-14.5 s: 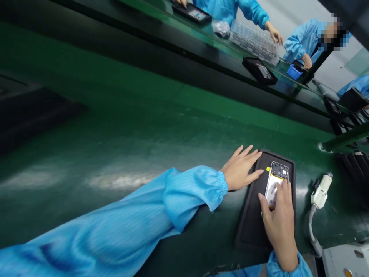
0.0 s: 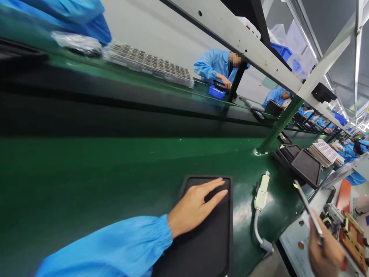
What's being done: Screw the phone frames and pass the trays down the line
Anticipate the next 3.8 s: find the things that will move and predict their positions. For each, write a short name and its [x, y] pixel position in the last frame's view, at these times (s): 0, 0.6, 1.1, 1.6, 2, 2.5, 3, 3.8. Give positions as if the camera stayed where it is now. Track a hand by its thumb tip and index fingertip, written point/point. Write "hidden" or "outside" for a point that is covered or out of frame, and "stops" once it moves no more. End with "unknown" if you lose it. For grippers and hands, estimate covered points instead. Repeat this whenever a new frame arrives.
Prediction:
black foam tray: [202, 227] [191, 252] stops
open-backed phone with yellow tab: hidden [213, 197] [212, 200] [213, 205] [211, 206] [213, 204] [216, 205] [217, 204]
left hand: [225, 192]/[224, 183] [215, 192]/[220, 184] [218, 198]/[221, 189] [218, 207]/[223, 195] [217, 208]/[223, 196] [220, 197]/[225, 193] [215, 183]/[227, 189] [208, 176]/[227, 185]

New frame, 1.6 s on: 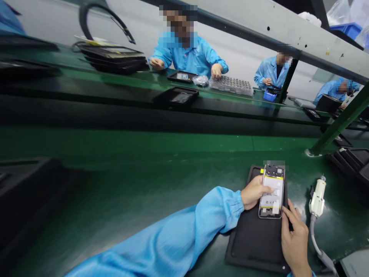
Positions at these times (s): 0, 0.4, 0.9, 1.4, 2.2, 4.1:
black foam tray: [258, 223] [258, 223] [258, 223] [258, 223] [258, 223] [71, 232]
open-backed phone with yellow tab: [272, 191] [271, 191] [272, 190] [275, 191] [277, 190] [108, 193]
left hand: [277, 193]/[280, 185] [276, 194]/[280, 185] [278, 185]/[281, 183] [273, 172]/[283, 180] [268, 165]/[283, 176] unknown
right hand: [284, 216]/[280, 207] [284, 216]/[279, 208] [286, 215]/[281, 204] [276, 213]/[275, 212] [283, 209]/[281, 202] unknown

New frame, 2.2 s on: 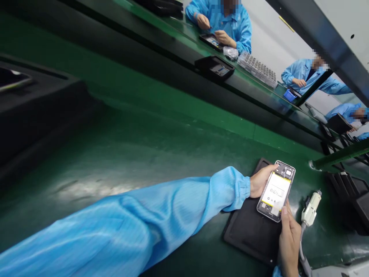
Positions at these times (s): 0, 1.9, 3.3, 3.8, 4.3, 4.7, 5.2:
black foam tray: [255, 215] [109, 165] outside outside outside hidden hidden
open-backed phone with yellow tab: [277, 191] [136, 138] outside outside outside hidden hidden

